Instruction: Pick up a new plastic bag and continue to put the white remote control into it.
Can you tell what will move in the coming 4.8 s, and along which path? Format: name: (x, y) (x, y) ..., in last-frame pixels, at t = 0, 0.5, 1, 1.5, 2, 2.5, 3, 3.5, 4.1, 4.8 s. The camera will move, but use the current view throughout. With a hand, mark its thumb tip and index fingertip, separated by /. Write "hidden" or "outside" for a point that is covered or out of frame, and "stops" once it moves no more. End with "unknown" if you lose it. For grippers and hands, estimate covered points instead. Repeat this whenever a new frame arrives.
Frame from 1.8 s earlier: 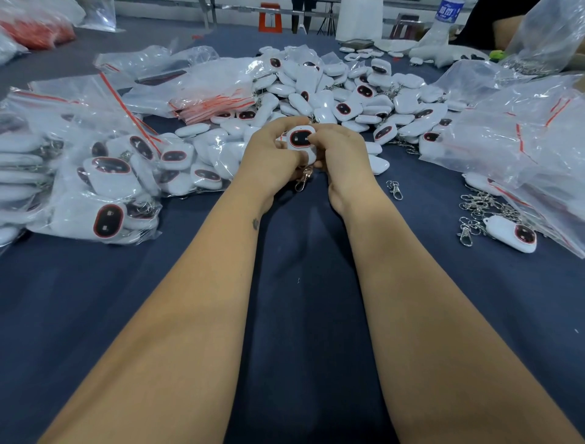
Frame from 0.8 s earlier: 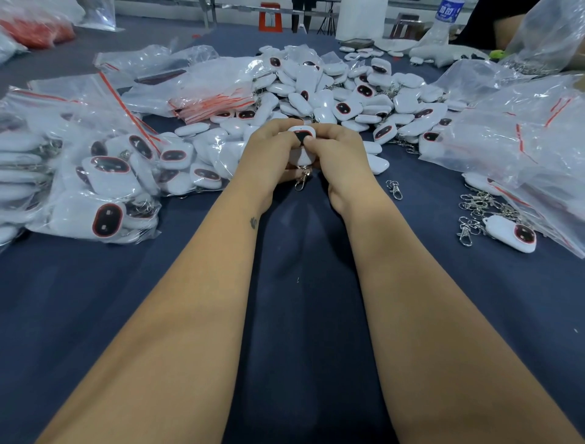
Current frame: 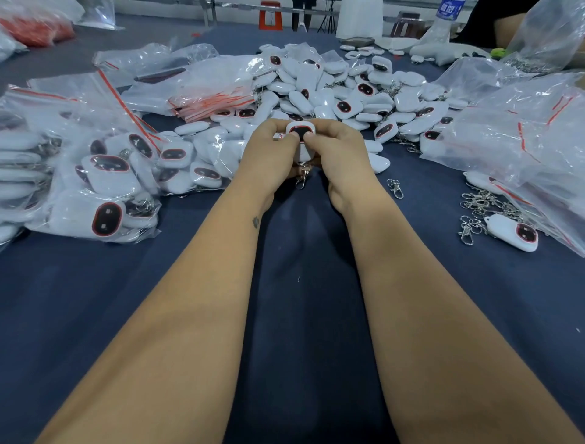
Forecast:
white remote control with keychain: (301, 140) (276, 110) (298, 112) (305, 128) (300, 108) (278, 131) hidden hidden hidden hidden
white remote control with keychain: hidden hidden hidden hidden hidden (366, 146) (366, 146) (366, 146) (359, 144) (315, 144)
clear zip bag of remotes: (203, 160) (203, 160) (203, 160) (200, 161) (198, 156) (190, 159) (193, 159) (196, 160) (200, 161) (204, 160)
left hand: (292, 136)/(300, 129) (271, 118)/(274, 114) (276, 102)/(276, 83) (264, 160)/(265, 158) (272, 135)/(270, 114) (250, 129)/(256, 129) (271, 118)/(278, 112) (261, 132)/(252, 117) (264, 138)/(267, 132) (280, 148)/(296, 125)
right hand: (305, 142)/(297, 129) (296, 148)/(293, 133) (327, 121)/(324, 119) (330, 123)/(329, 122) (316, 111)/(312, 109) (300, 129)/(300, 127) (288, 155)/(265, 148) (304, 151)/(284, 138) (331, 156)/(352, 134) (327, 164)/(315, 131)

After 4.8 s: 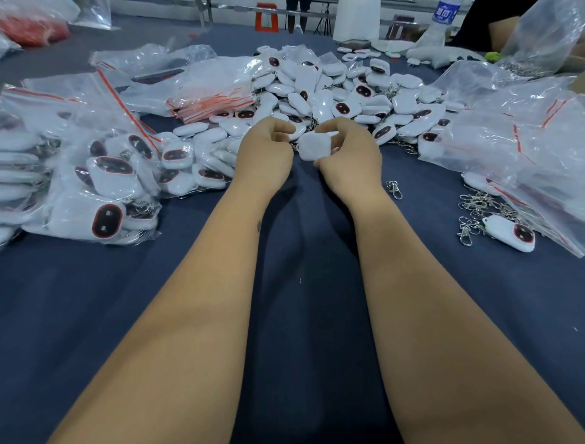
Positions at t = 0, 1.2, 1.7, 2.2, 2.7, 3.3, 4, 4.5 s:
white remote control with keychain: (314, 146) (297, 126) (300, 133) (297, 135) (298, 138) (296, 139) (275, 119) (272, 119)
left hand: (280, 150)/(296, 127) (289, 140)/(293, 125) (289, 133)/(301, 121) (291, 138)/(305, 125) (289, 137)/(306, 122) (287, 133)/(302, 124) (269, 114)/(268, 110) (274, 119)/(265, 112)
right hand: (326, 166)/(314, 133) (295, 144)/(294, 116) (292, 153)/(294, 135) (292, 154)/(289, 137) (300, 141)/(288, 134) (298, 145)/(286, 136) (290, 148)/(290, 130) (302, 124)/(296, 129)

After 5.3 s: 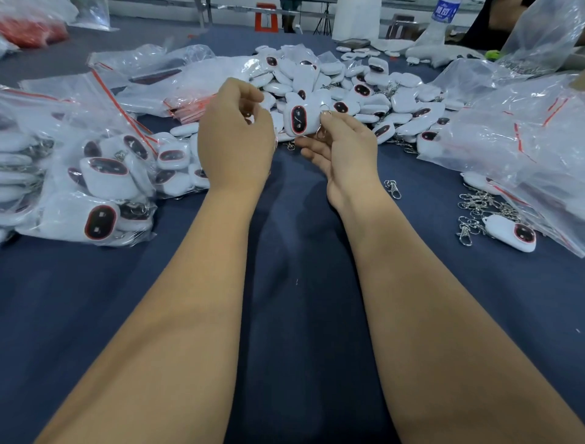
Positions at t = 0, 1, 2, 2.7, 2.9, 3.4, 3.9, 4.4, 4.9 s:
white remote control with keychain: (304, 118) (285, 122) hidden hidden hidden hidden hidden hidden hidden
white remote control with keychain: hidden hidden (350, 167) (320, 142) (317, 138) (313, 139) (304, 126) (293, 133) (296, 136)
clear zip bag of remotes: (190, 163) (186, 161) (192, 163) (206, 163) (215, 163) (200, 163) stops
left hand: (253, 106)/(262, 94) (252, 135)/(254, 137) (263, 113)/(266, 118) (291, 113)/(303, 109) (300, 104)/(311, 93) (251, 109)/(253, 99) (279, 140)/(285, 120) (286, 150)/(300, 118) (289, 138)/(298, 111)
right hand: (321, 119)/(317, 118) (303, 125)/(309, 125) (265, 163)/(262, 175) (329, 154)/(323, 139) (319, 142)/(318, 123) (308, 150)/(301, 132) (296, 143)/(300, 134) (290, 155)/(292, 130) (303, 143)/(296, 128)

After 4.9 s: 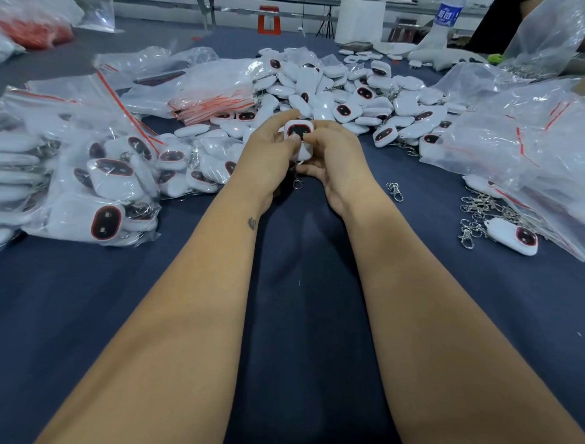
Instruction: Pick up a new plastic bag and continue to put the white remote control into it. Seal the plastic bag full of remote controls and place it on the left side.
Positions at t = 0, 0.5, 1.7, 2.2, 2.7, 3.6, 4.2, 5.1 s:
white remote control with keychain: (299, 138) (302, 139) (298, 128) (310, 135) (296, 133) (306, 127) hidden hidden
clear zip bag of remotes: (205, 164) (205, 164) (205, 164) (200, 165) (201, 163) (207, 162) (213, 160) (310, 176)
left hand: (293, 140)/(301, 114) (296, 139)/(308, 118) (286, 128)/(280, 109) (284, 156)/(263, 160) (268, 160)/(263, 168) (271, 162)/(273, 167) (284, 118)/(287, 129) (279, 131)/(277, 157)
right hand: (306, 145)/(299, 130) (307, 141)/(300, 129) (322, 126)/(321, 123) (332, 130)/(331, 128) (316, 130)/(313, 126) (321, 132)/(315, 122) (299, 136)/(307, 132) (335, 124)/(337, 119)

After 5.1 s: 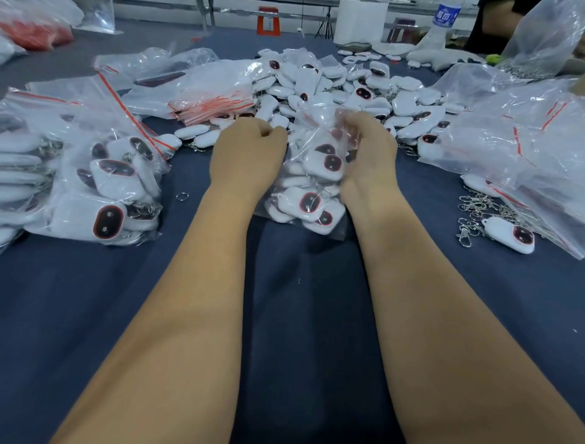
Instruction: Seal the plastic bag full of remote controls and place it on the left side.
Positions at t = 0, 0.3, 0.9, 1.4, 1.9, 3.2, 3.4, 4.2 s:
clear zip bag of remotes: (309, 176) (298, 176) (295, 173) (296, 174) (304, 176) stops
left hand: (279, 132)/(277, 157) (283, 107)/(296, 127) (265, 109)/(289, 122) (256, 109)/(270, 100) (267, 119)/(276, 124) (255, 126)/(271, 135) (270, 124)/(275, 132) (296, 128)/(299, 132)
right hand: (334, 124)/(335, 119) (320, 112)/(324, 102) (325, 116)/(325, 126) (314, 120)/(312, 131) (331, 125)/(329, 127) (327, 121)/(324, 131) (330, 124)/(326, 133) (305, 130)/(306, 130)

